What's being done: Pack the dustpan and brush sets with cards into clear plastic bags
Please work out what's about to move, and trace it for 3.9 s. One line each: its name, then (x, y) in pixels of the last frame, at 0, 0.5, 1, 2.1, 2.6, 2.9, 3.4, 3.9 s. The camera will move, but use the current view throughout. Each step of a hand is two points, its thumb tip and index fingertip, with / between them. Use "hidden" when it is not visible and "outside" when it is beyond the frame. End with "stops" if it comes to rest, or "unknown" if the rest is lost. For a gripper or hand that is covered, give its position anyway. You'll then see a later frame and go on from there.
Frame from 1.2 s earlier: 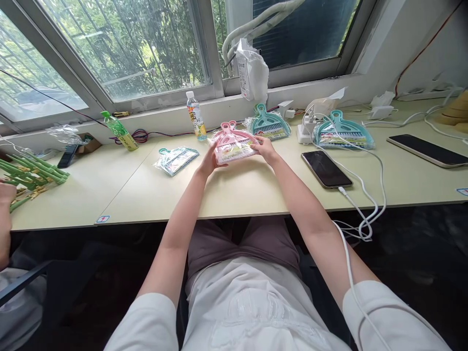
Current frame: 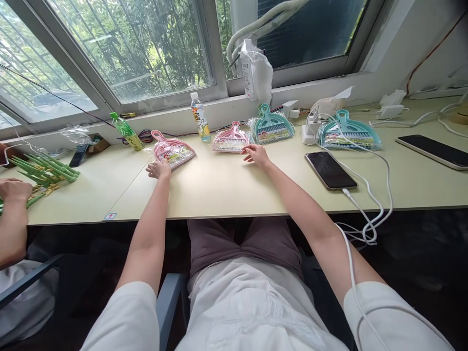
pink dustpan: (231, 139) (231, 139) (231, 139) (231, 139) (230, 143) (229, 145) (223, 152) (215, 145)
pink hand brush: (231, 140) (231, 140) (231, 140) (231, 140) (234, 141) (234, 143) (228, 149) (221, 144)
colorful printed card: (230, 146) (230, 146) (230, 146) (230, 146) (235, 148) (235, 149) (229, 151) (223, 153)
left hand: (166, 162)/(162, 163) (173, 157)/(171, 142) (206, 151)/(204, 144) (215, 154)/(209, 143) (227, 153)/(221, 146) (226, 149)/(220, 146) (210, 142)/(221, 151) (210, 148)/(212, 145)
right hand: (243, 148)/(242, 151) (248, 151)/(242, 151) (249, 151)/(243, 152) (246, 158)/(240, 148) (247, 155)/(244, 154) (250, 150)/(247, 155) (242, 138)/(240, 146) (237, 144)/(239, 157)

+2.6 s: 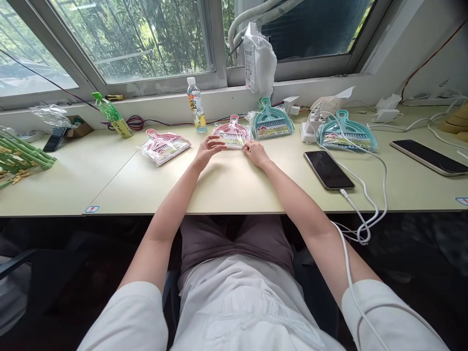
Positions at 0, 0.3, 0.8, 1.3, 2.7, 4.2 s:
pink dustpan: (233, 134) (232, 135) (225, 143) (217, 134) (227, 134) (233, 134)
pink hand brush: (233, 135) (233, 136) (226, 142) (219, 136) (226, 135) (232, 136)
colorful printed card: (233, 141) (233, 142) (227, 144) (220, 146) (235, 143) (241, 140)
clear plastic bag: (232, 137) (232, 138) (227, 143) (221, 138) (229, 130) (163, 149)
left hand: (224, 146)/(219, 138) (223, 142)/(218, 138) (207, 133)/(217, 144) (207, 140)/(208, 137) (206, 133)/(213, 137) (176, 140)/(157, 132)
right hand: (245, 150)/(241, 149) (248, 145)/(244, 150) (242, 131)/(238, 140) (236, 138)/(236, 152) (236, 142)/(242, 137) (243, 137)/(249, 131)

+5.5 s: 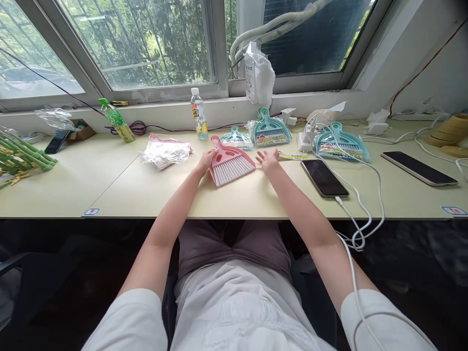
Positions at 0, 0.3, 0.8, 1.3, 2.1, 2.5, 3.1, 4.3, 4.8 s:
pink dustpan: (230, 163) (230, 168) (236, 169) (236, 166) (239, 164) (239, 164) (242, 161) (242, 163) (235, 165)
pink hand brush: (230, 164) (229, 169) (232, 172) (234, 167) (241, 165) (241, 164) (246, 161) (244, 155) (279, 159)
left hand: (221, 148)/(220, 154) (224, 148)/(229, 156) (232, 150)/(234, 156) (228, 149)/(230, 155) (229, 147)/(231, 157) (230, 148)/(233, 150) (233, 146)/(235, 156) (226, 153)/(229, 157) (217, 156)/(219, 162)
right hand: (261, 137)/(255, 142) (236, 152)/(235, 157) (231, 161)/(234, 161) (231, 155)/(234, 158) (236, 154)/(240, 158) (234, 153)/(239, 155) (241, 152)/(244, 155) (235, 145)/(241, 147) (267, 153)/(271, 154)

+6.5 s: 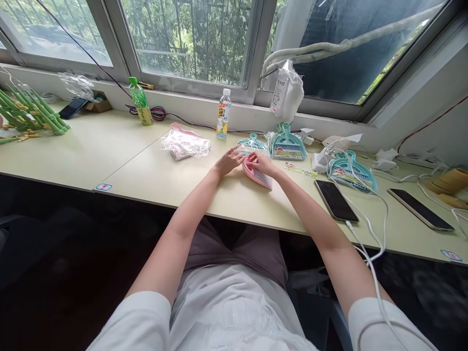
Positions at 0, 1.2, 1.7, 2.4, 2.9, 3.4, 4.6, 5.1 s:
pink dustpan: (257, 172) (260, 176) (259, 174) (260, 175) (262, 176) (254, 185) (254, 181) (253, 180)
pink hand brush: (259, 172) (262, 175) (261, 174) (260, 173) (262, 175) (254, 185) (254, 180) (253, 179)
left hand: (238, 159)/(243, 160) (241, 163)/(244, 165) (241, 160)/(245, 160) (241, 162)/(244, 162) (243, 162)/(245, 160) (246, 159)/(253, 148) (255, 169)/(246, 172) (254, 169)/(245, 171)
right hand: (247, 164)/(247, 161) (250, 168)/(251, 165) (250, 167)/(251, 165) (249, 168)/(243, 165) (251, 165)/(245, 164) (252, 168)/(255, 174) (251, 165)/(257, 169) (251, 164)/(257, 168)

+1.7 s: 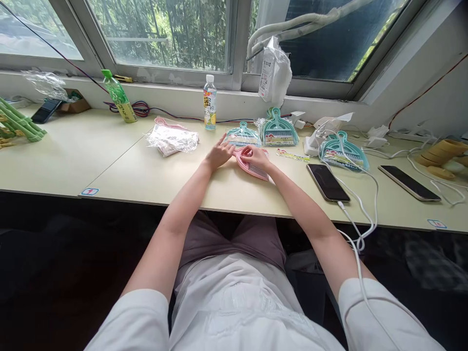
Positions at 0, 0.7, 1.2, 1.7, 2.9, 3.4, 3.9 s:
pink dustpan: (252, 164) (252, 165) (254, 165) (247, 175) (246, 171) stops
pink hand brush: (253, 164) (252, 163) (254, 164) (246, 175) (245, 170) stops
left hand: (231, 150)/(236, 150) (232, 153)/(235, 152) (234, 152)/(236, 150) (237, 150)/(242, 138) (245, 159)/(237, 163) stops
right hand: (241, 158)/(242, 155) (241, 158)/(234, 156) (242, 155)/(236, 155) (242, 158)/(246, 164) (242, 155)/(248, 159) stops

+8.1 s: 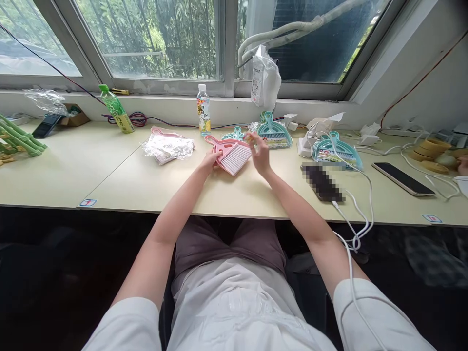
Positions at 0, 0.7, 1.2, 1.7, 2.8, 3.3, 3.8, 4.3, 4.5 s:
pink dustpan: (231, 155) (225, 143) (226, 143) (235, 143) (238, 147) (239, 145) (238, 147) (239, 141) (242, 139)
pink hand brush: (231, 156) (225, 144) (226, 143) (235, 144) (238, 147) (238, 145) (237, 147) (238, 142) (242, 139)
colorful printed card: hidden (235, 147) (237, 148) (243, 145) (247, 148) (248, 145) (247, 147) (247, 143) (252, 141)
clear plastic bag: (169, 148) (169, 148) (169, 148) (169, 148) (197, 147) (203, 143) (198, 142) (210, 130) (210, 131)
left hand: (226, 152)/(223, 149) (228, 155)/(217, 141) unknown

